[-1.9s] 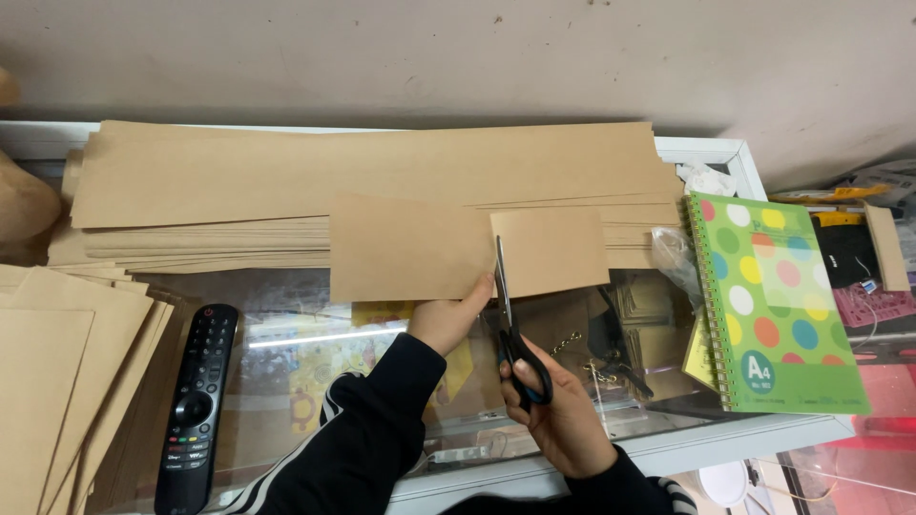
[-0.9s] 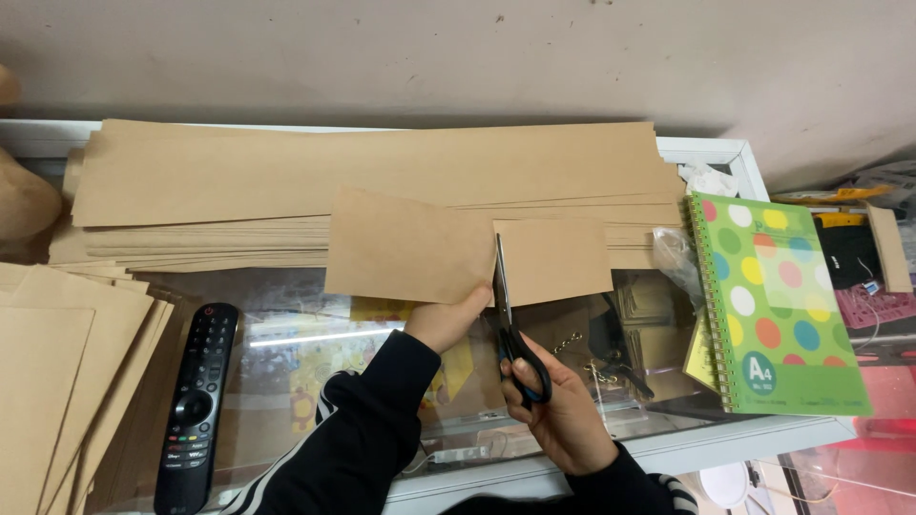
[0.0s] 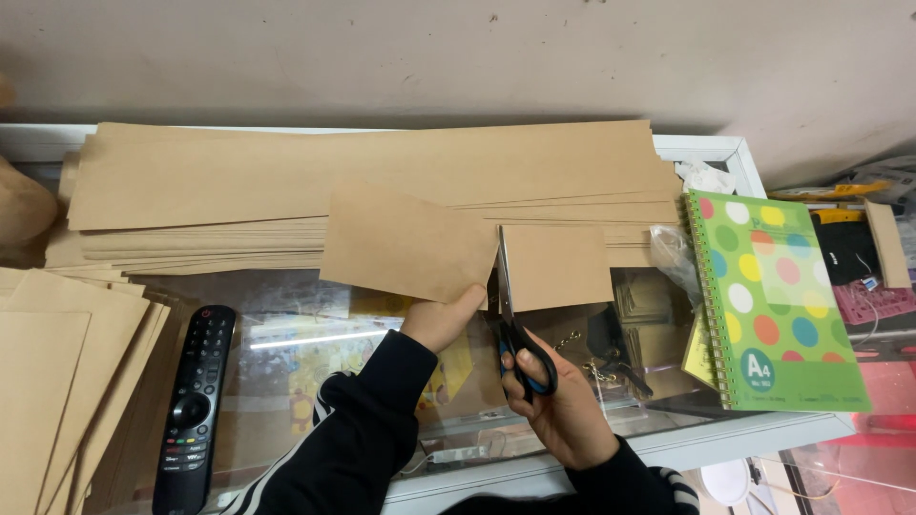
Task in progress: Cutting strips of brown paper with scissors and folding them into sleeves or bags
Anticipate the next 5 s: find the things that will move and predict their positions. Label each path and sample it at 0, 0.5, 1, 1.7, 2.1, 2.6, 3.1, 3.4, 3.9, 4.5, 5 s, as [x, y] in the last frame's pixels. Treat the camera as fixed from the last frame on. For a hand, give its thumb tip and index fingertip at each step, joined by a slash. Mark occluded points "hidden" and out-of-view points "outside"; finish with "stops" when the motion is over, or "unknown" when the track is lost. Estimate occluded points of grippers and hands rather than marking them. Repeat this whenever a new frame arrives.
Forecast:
black and blue scissors: [511, 323] [510, 319] [524, 340] [550, 395] stops
short brown paper piece: [409, 246] [410, 244] [370, 262] [548, 284] [563, 286] [542, 293] [540, 296] [540, 295] [554, 293] [562, 312] [390, 267]
left hand: [478, 288]/[482, 281] [480, 288]/[485, 285] [463, 262]/[444, 254] [614, 296]/[609, 308] [582, 352]/[582, 336] [496, 311]/[478, 276] [495, 318]/[481, 282] [496, 317]/[487, 285] [496, 320]/[478, 275] [483, 320]/[496, 295] [314, 348]/[306, 330]
right hand: [519, 356]/[505, 335] [520, 349]/[506, 338] [529, 388]/[530, 333] [637, 358]/[627, 344] [636, 299]/[636, 280] [580, 287]/[594, 270] [577, 298]/[600, 267] [570, 302]/[600, 265] [588, 301]/[617, 254] [611, 313]/[622, 279] [600, 299]/[607, 276]

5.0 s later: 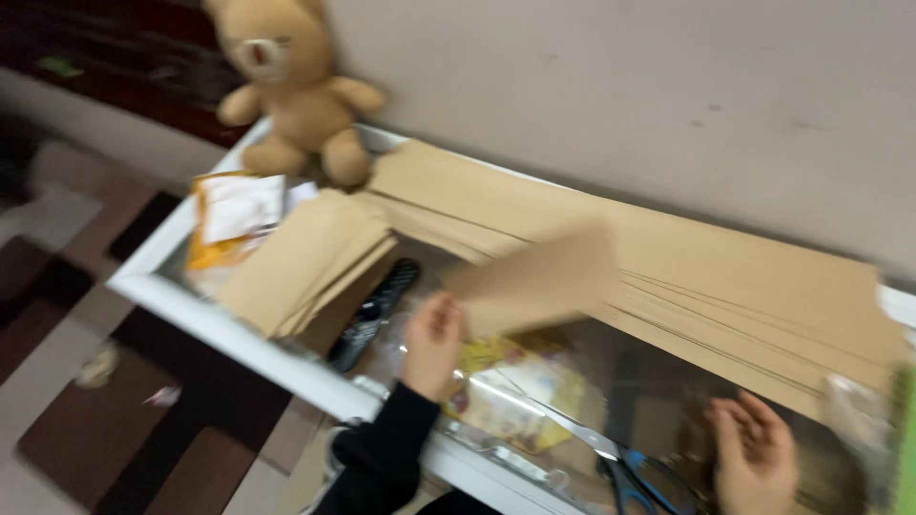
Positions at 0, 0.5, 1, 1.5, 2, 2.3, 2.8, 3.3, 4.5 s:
short brown paper piece: [530, 283] [308, 262] [313, 254] stops
long brown paper strip: [630, 243] [630, 243] [630, 243] [630, 243] [612, 231] [598, 218] [529, 289] [569, 343] [601, 439]
left hand: [452, 311]/[453, 299] [252, 306]/[239, 298] [463, 247]/[458, 241] [438, 204]/[431, 204] [434, 190]/[433, 193] [446, 174]/[442, 170] [327, 255]/[314, 246] [574, 359]/[604, 319] [680, 429]/[659, 425]
right hand: [724, 413]/[743, 396] [703, 408]/[702, 400] [699, 411]/[694, 401] [698, 411]/[688, 403] [698, 415]/[687, 406] [701, 417]/[691, 408] [675, 350]/[674, 325] [658, 426]/[689, 386] [714, 463]/[782, 445]

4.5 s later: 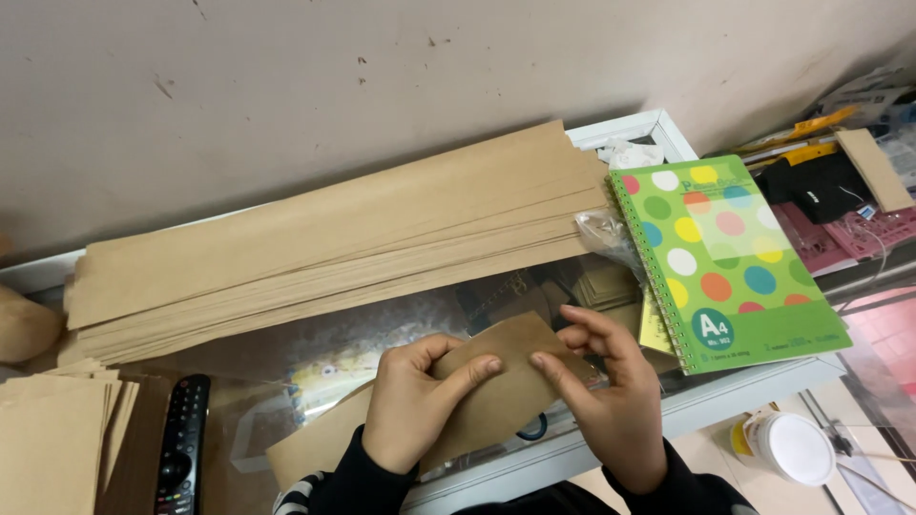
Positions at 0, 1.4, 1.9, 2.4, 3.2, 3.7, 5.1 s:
long brown paper strip: [465, 401] [469, 399] [468, 402] [472, 401] [471, 403] [474, 403] [436, 343]
left hand: [497, 360]/[485, 365] [498, 353]/[486, 353] [488, 346]/[487, 341] [484, 344]/[488, 345] [482, 346]/[484, 341] [493, 366]/[477, 361] [482, 375]/[460, 303]
right hand: [536, 362]/[564, 312] [543, 357]/[547, 325] [549, 354]/[546, 331] [544, 359]/[548, 325] [542, 360]/[543, 327] [576, 327]/[574, 328] [554, 292]/[555, 289]

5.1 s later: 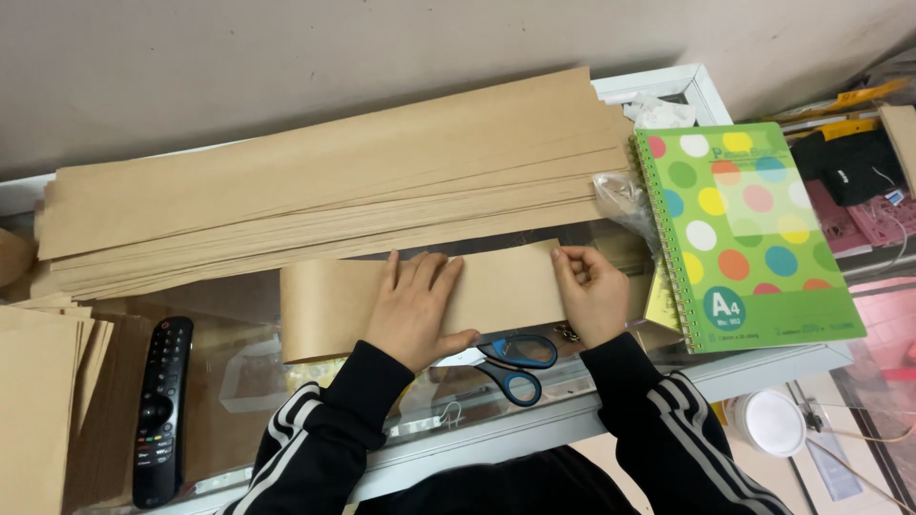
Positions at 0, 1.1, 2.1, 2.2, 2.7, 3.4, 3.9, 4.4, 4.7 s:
long brown paper strip: [429, 300] [428, 301] [437, 281] [431, 282] [447, 282] stops
left hand: [476, 337]/[458, 261] [378, 323]/[325, 274] [376, 299]/[307, 271] [377, 301]/[308, 271] [431, 300]/[387, 253] [370, 319]/[319, 280] [369, 314]/[318, 271] [329, 303]/[291, 275] [329, 304]/[295, 285]
right hand: [559, 256]/[560, 254] [558, 258]/[565, 258] [401, 316]/[408, 264] [440, 300]/[450, 251] [523, 271]/[548, 227] [518, 272]/[547, 230] [467, 284]/[496, 229] [515, 270]/[549, 225] [514, 271]/[549, 228]

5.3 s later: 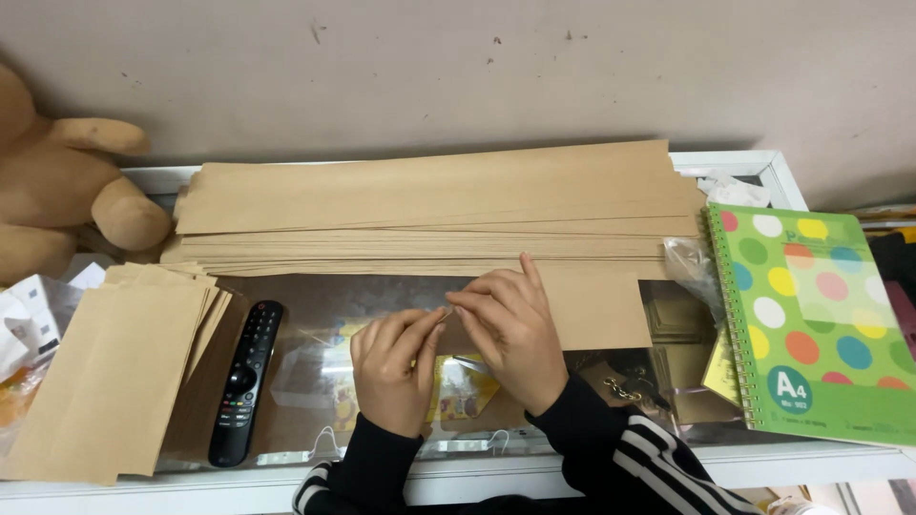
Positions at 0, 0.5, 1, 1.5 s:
long brown paper strip: [561, 308] [571, 316] [517, 317] [518, 310]
left hand: [440, 328]/[442, 311] [443, 332]/[445, 335] [389, 347]/[390, 348] [402, 325]/[408, 321]
right hand: [459, 310]/[453, 300] [459, 328]/[459, 324] [510, 289]/[506, 283] [558, 321]/[574, 290]

